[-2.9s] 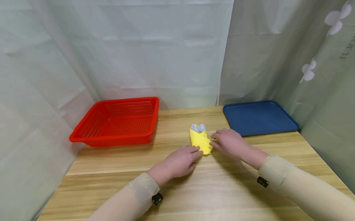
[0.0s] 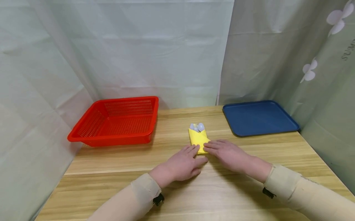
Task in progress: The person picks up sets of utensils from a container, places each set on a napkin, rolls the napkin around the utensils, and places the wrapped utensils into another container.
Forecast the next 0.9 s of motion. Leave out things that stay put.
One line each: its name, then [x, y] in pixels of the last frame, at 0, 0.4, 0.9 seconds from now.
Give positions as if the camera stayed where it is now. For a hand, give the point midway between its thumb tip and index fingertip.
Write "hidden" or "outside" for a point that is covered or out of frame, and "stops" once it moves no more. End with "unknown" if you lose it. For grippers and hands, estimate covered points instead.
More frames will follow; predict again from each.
left hand: [198, 166] [193, 155] [184, 143]

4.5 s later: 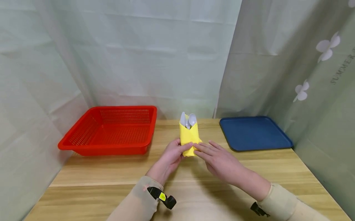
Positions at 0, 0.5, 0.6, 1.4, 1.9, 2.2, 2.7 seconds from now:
yellow napkin-wrapped utensil bundle: [189, 134] [184, 130] [183, 129] [186, 131] [185, 132] [184, 132] [180, 130]
left hand: [187, 142] [182, 137] [182, 137] [183, 138] [185, 138] [184, 137] [180, 135]
right hand: [194, 157] [190, 151] [189, 150] [191, 142] [192, 141] [193, 140] [194, 136]

